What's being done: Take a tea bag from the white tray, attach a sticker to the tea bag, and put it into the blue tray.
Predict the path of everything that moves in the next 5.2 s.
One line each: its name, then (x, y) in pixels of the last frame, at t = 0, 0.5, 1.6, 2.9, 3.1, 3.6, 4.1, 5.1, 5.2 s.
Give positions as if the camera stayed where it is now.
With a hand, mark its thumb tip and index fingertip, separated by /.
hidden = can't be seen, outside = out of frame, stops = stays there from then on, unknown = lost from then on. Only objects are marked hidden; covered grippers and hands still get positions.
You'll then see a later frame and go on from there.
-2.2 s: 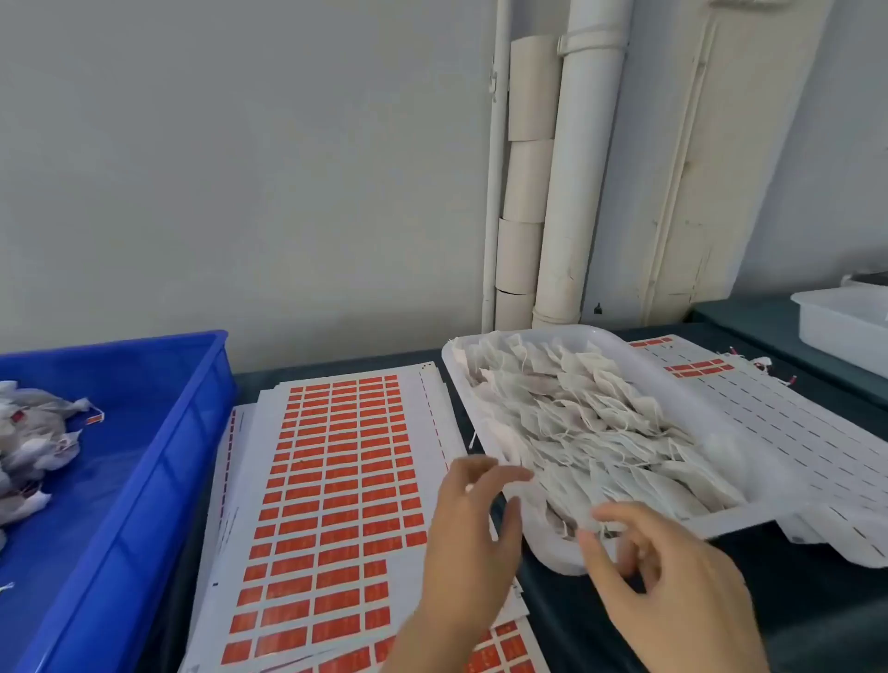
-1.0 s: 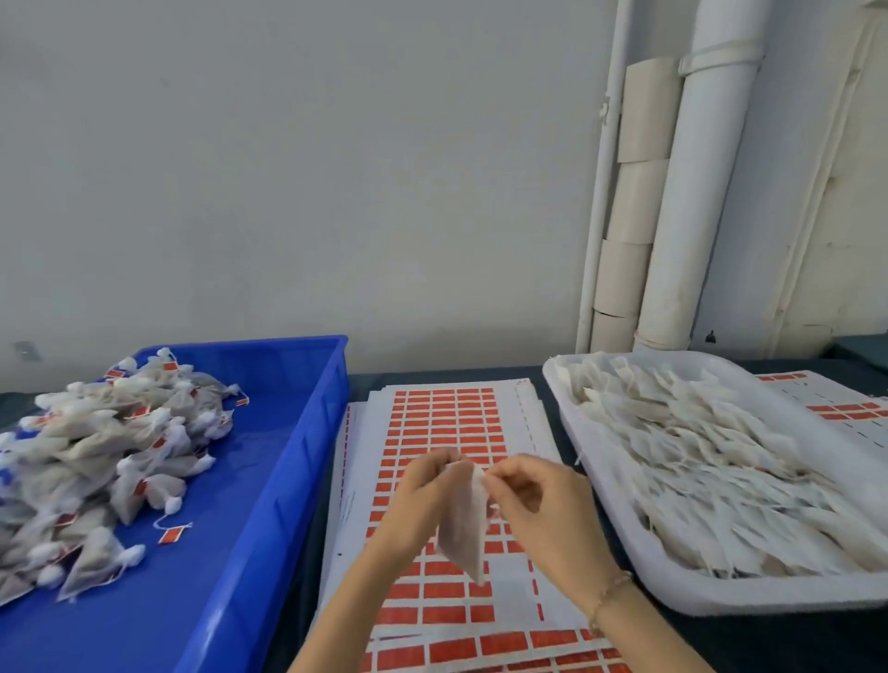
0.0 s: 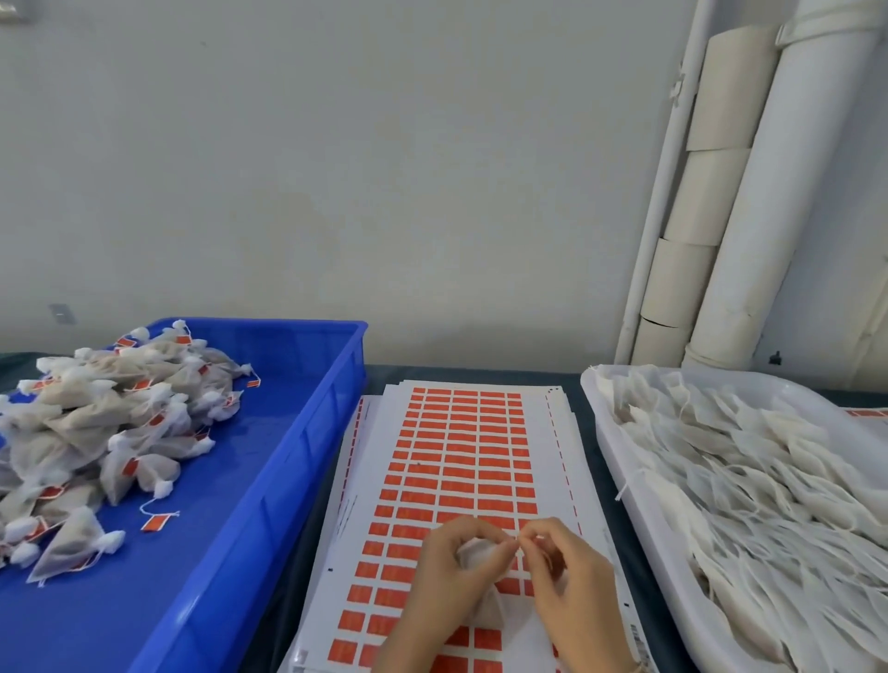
white drawstring tea bag: (481, 576) (490, 588) (469, 541) (494, 549) (498, 556) (494, 560) (490, 562) (498, 564) (498, 565)
left hand: (517, 536)/(519, 540) (507, 536)/(515, 553) (470, 510)/(495, 512) (497, 524)/(521, 521) (503, 531)/(503, 529) (492, 527)/(502, 538) (488, 522)/(505, 534) (506, 533)/(501, 532) (510, 536)/(504, 544)
right hand: (509, 550)/(512, 544) (537, 532)/(538, 525) (529, 541)/(534, 536) (509, 541)/(501, 527) (511, 543)/(512, 524) (520, 536)/(525, 534) (504, 565)/(505, 545) (506, 571)/(506, 540) (509, 572)/(507, 538)

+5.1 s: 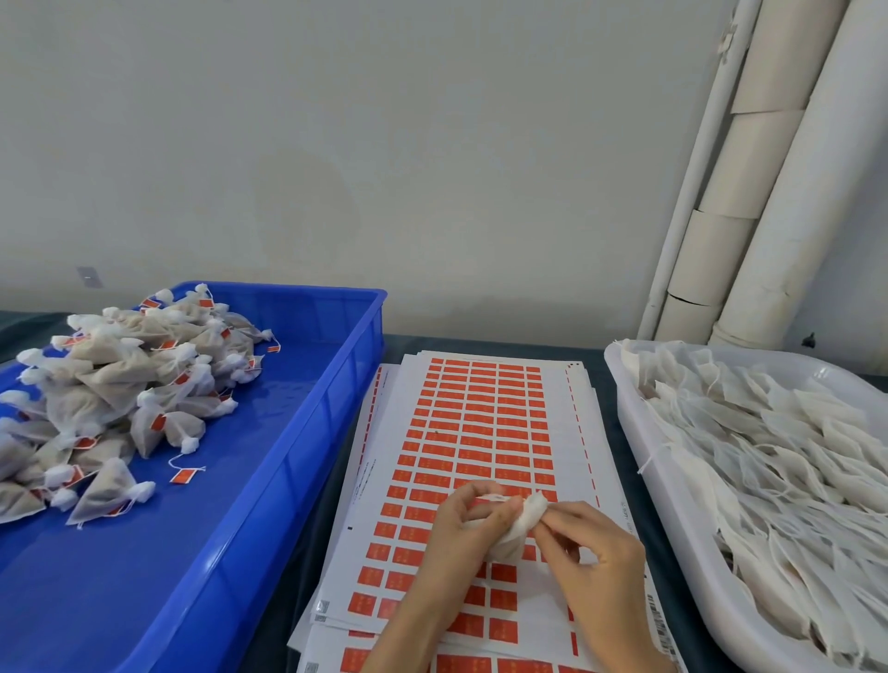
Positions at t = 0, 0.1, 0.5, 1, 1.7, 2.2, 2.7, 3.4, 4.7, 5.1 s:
white drawstring tea bag: (516, 527) (516, 528) (515, 529) (517, 527) (520, 527) (522, 558) (512, 544) (503, 536) (495, 531) (495, 526)
left hand: (524, 498)/(519, 497) (529, 500)/(523, 508) (521, 500)/(505, 490) (524, 496)/(531, 508) (523, 496)/(535, 487) (541, 500)/(549, 494) (531, 502)/(535, 516) (523, 503)/(523, 514) (505, 488)/(516, 469) (568, 540)/(559, 511)
right hand: (524, 534)/(524, 505) (527, 535)/(526, 503) (528, 540)/(530, 506) (526, 540)/(530, 504) (527, 524)/(530, 502) (529, 524)/(532, 507) (551, 515)/(556, 510) (555, 513)/(563, 506) (544, 529)/(576, 507) (557, 540)/(568, 509)

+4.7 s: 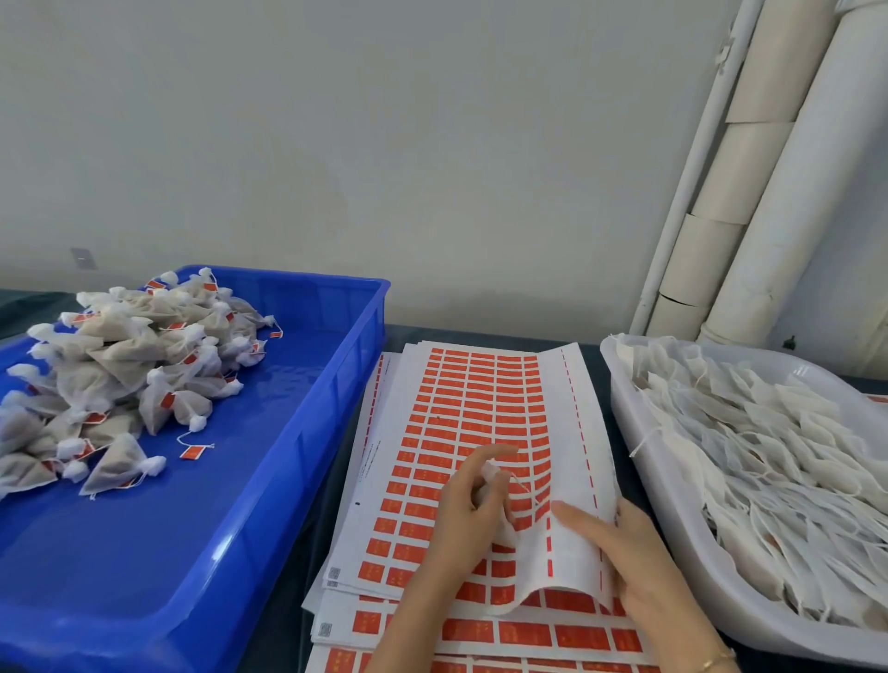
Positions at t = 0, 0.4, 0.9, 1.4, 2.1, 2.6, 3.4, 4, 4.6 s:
white drawstring tea bag: (497, 506) (498, 501) (501, 502) (491, 495) (472, 485) (481, 491) (506, 527) (512, 518) (511, 512)
small red sticker: (542, 511) (542, 511) (542, 511) (542, 499) (519, 486) (532, 495) (549, 477) (562, 507) (599, 490)
left hand: (507, 467)/(518, 449) (566, 513)/(558, 488) (551, 509)/(550, 495) (539, 493)/(539, 492) (509, 469)/(507, 473) (526, 479)/(523, 485) (517, 472)/(544, 484) (527, 481)/(533, 481) (547, 507)/(548, 510)
right hand: (543, 505)/(572, 488) (555, 515)/(565, 488) (562, 512)/(572, 493) (564, 511)/(573, 491) (569, 511)/(594, 485) (558, 515)/(569, 477) (566, 492)/(567, 499) (561, 493)/(539, 515) (595, 486)/(581, 479)

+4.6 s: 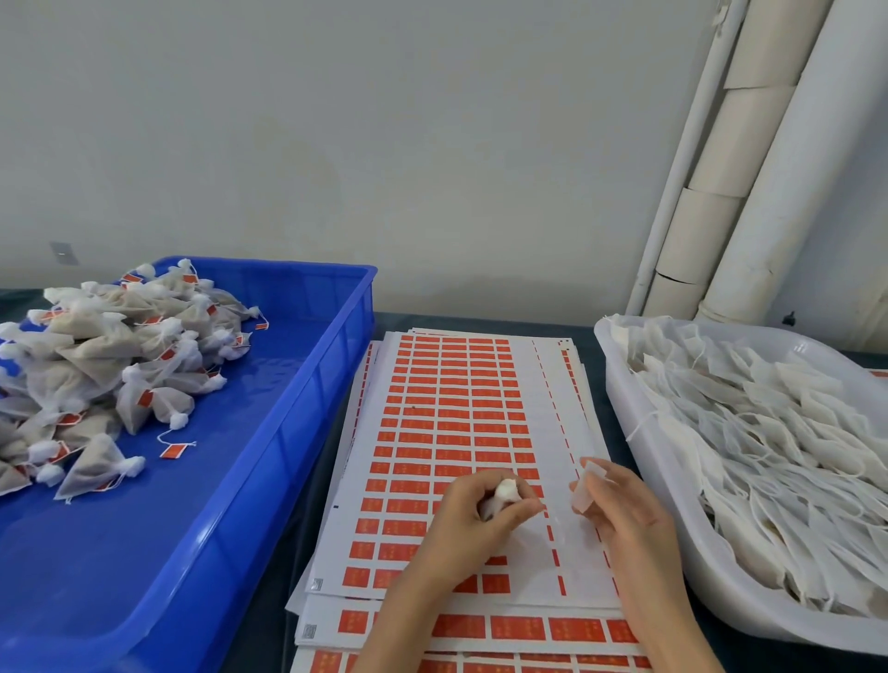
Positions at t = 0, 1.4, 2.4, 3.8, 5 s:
white drawstring tea bag: (502, 504) (509, 520) (500, 513) (503, 524) (497, 520)
small red sticker: (588, 484) (548, 501) (546, 480) (546, 502) (537, 499)
left hand: (540, 498)/(540, 501) (544, 493)/(545, 501) (537, 482)/(542, 489) (540, 488)/(550, 501) (527, 482)/(532, 501)
right hand: (588, 476)/(575, 467) (548, 492)/(551, 488) (536, 503)/(540, 499) (555, 492)/(554, 483) (550, 494)/(552, 475)

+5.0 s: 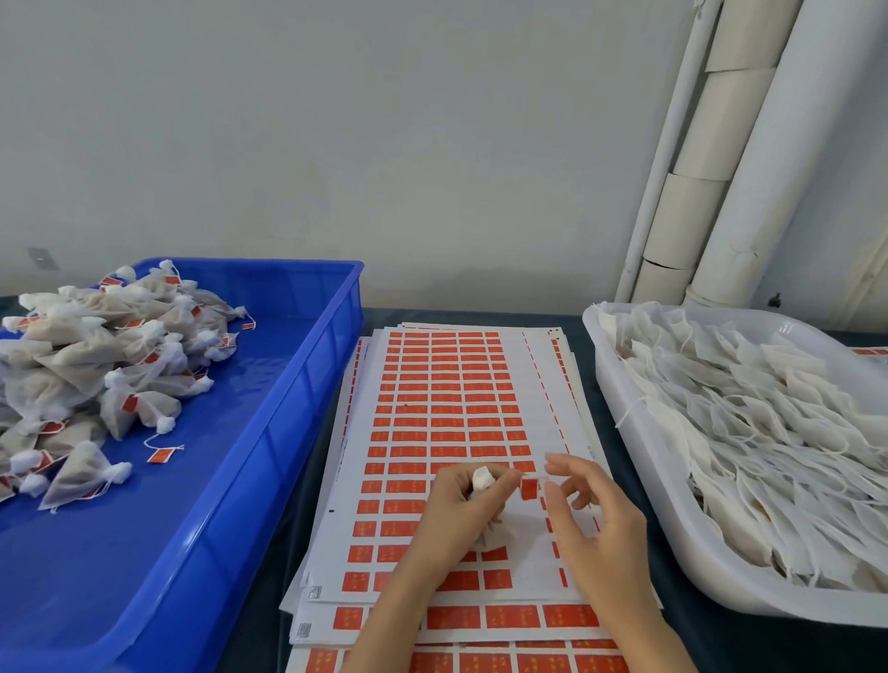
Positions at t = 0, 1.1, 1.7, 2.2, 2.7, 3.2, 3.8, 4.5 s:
white drawstring tea bag: (488, 511) (503, 496) (144, 455) (176, 554) (154, 549) stops
white drawstring tea bag: hidden hidden hidden hidden hidden hidden (786, 530) (696, 410)
small red sticker: (529, 488) (513, 476) hidden hidden hidden hidden hidden hidden
left hand: (519, 472)/(524, 490) (504, 468)/(500, 445) (115, 427)/(105, 398) (138, 541)/(140, 524) (362, 402)/(369, 410) (757, 472)/(770, 465) (752, 480)/(759, 474) (682, 361)/(692, 370)
right hand: (541, 483)/(542, 464) (515, 486)/(515, 472) (97, 428)/(102, 426) (152, 534)/(169, 512) (364, 418)/(353, 403) (770, 473)/(769, 467) (758, 520)/(759, 497) (761, 382)/(747, 363)

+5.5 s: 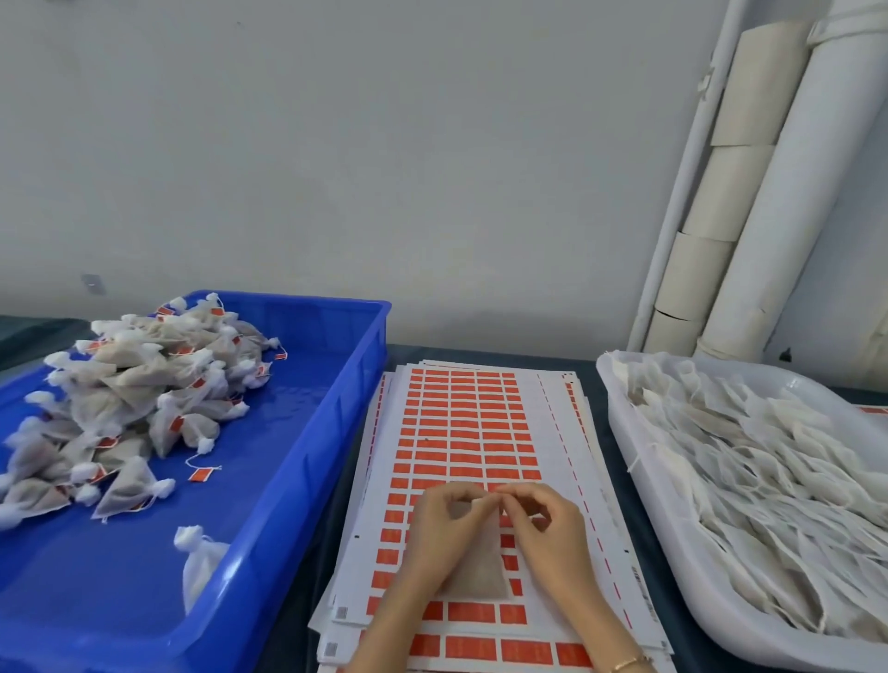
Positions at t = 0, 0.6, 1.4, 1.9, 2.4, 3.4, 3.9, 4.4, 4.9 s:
white drawstring tea bag: (476, 555) (473, 555) (488, 553) (504, 543) (459, 485) (480, 501) (491, 507) stops
left hand: (499, 490)/(500, 496) (492, 494)/(494, 502) (503, 488)/(517, 492) (509, 510)/(530, 534) (455, 463)/(481, 469) (483, 486)/(498, 484) (493, 484)/(512, 488) (482, 482)/(482, 483) (482, 480)/(486, 479)
right hand: (500, 498)/(495, 489) (502, 501)/(501, 489) (552, 483)/(549, 478) (597, 470)/(592, 463) (522, 500)/(523, 489) (506, 496)/(500, 490) (501, 499)/(497, 487) (505, 503)/(513, 505) (495, 523)/(493, 502)

